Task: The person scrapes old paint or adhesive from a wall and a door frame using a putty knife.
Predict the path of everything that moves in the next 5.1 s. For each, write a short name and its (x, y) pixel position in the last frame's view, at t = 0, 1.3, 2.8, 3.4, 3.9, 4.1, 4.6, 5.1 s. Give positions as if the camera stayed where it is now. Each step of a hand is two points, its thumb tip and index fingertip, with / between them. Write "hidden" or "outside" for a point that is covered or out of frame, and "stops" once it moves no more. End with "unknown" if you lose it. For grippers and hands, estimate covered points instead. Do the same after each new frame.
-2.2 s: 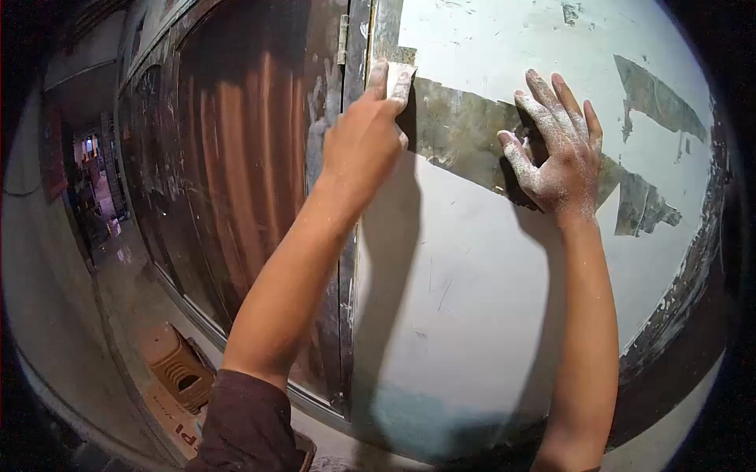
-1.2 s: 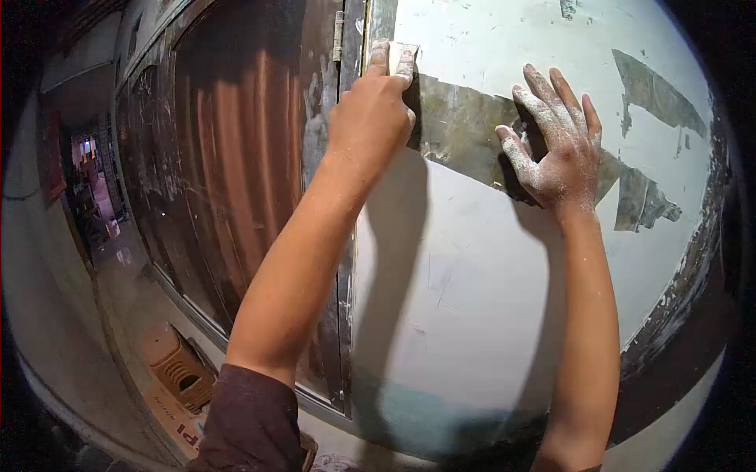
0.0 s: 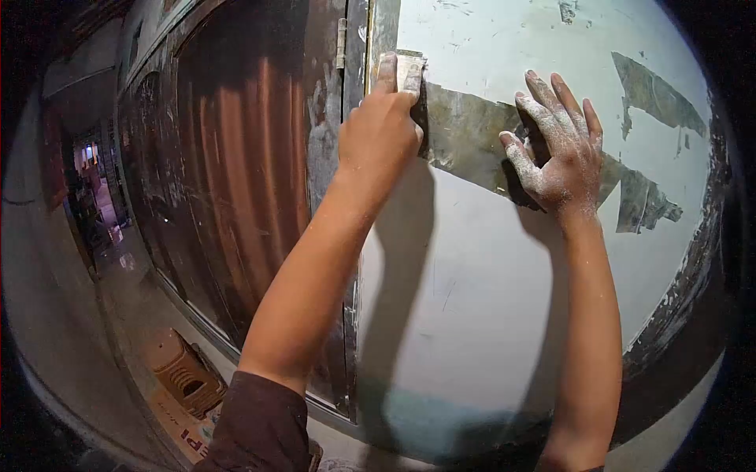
putty knife: (406, 74) (413, 98) (433, 101) (443, 104) (425, 98) (425, 98) (422, 93) (421, 86)
left hand: (399, 123)/(405, 104) (410, 151)/(416, 132) (425, 160)/(431, 142) (435, 163)/(441, 142) (417, 152)/(423, 129) (416, 149)/(422, 126) (415, 143)/(421, 123) (411, 139)/(418, 118)

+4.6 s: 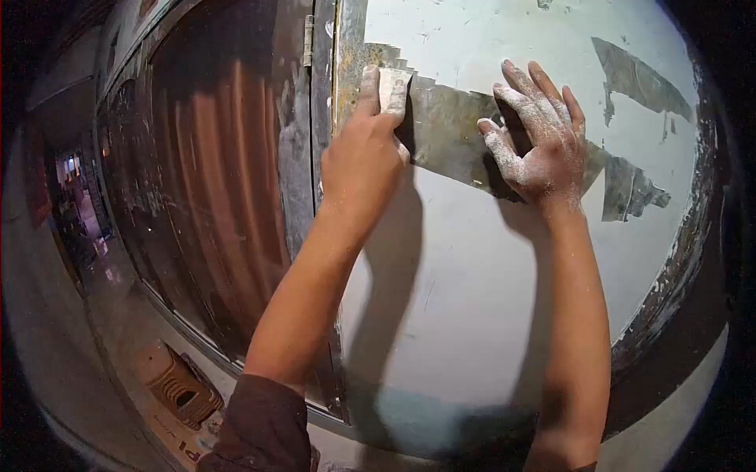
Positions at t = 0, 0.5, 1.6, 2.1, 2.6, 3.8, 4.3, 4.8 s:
left hand: (385, 139)/(392, 118) (381, 135)/(389, 113) (374, 131)/(379, 107) (380, 128)/(387, 101) (384, 145)/(388, 117) (391, 136)/(394, 109) (390, 136)/(393, 112) (399, 146)/(400, 122)

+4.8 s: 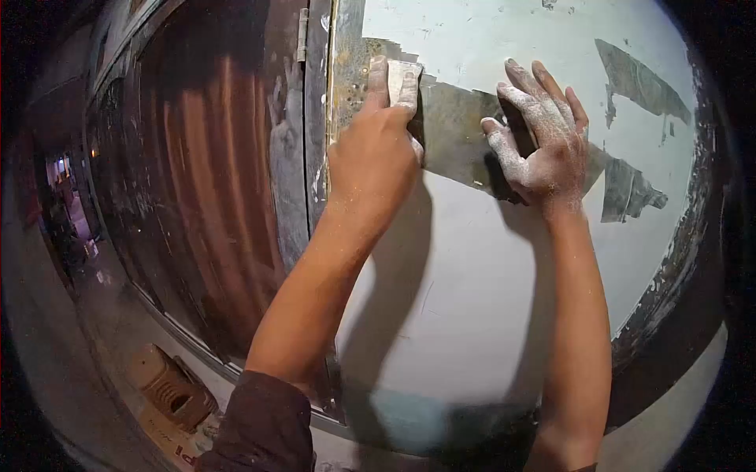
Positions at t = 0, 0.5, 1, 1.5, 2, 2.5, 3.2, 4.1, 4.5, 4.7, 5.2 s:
putty knife: (400, 81) (402, 78) (403, 93) (404, 93) (407, 91) (411, 86) (416, 99) (430, 98) (435, 98) (439, 100) (444, 100)
left hand: (397, 145)/(398, 120) (394, 137)/(397, 120) (398, 152)/(402, 124) (398, 147)/(400, 124) (403, 151)/(405, 128) (405, 146)/(405, 120) (408, 150)/(413, 127) (420, 154)/(426, 134) (427, 149)/(430, 129) (432, 149)/(436, 127) (433, 160)/(439, 132)

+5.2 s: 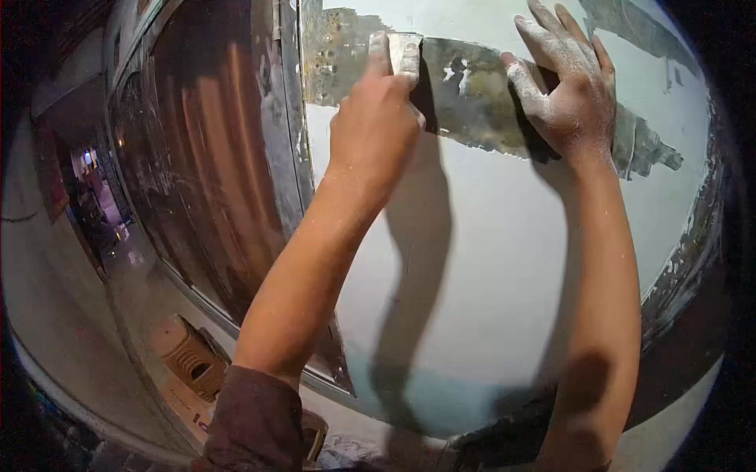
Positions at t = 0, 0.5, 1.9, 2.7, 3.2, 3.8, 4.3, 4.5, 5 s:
putty knife: (402, 53) (408, 53) (442, 58) (413, 56) (401, 56) (395, 47) (387, 42) (387, 44) (364, 61)
left hand: (394, 112)/(404, 85) (401, 105)/(412, 89) (440, 110)/(444, 108) (406, 105)/(415, 88) (391, 102)/(402, 83) (386, 96)/(397, 82) (383, 89)/(391, 72) (384, 91)/(394, 82) (358, 107)/(365, 83)

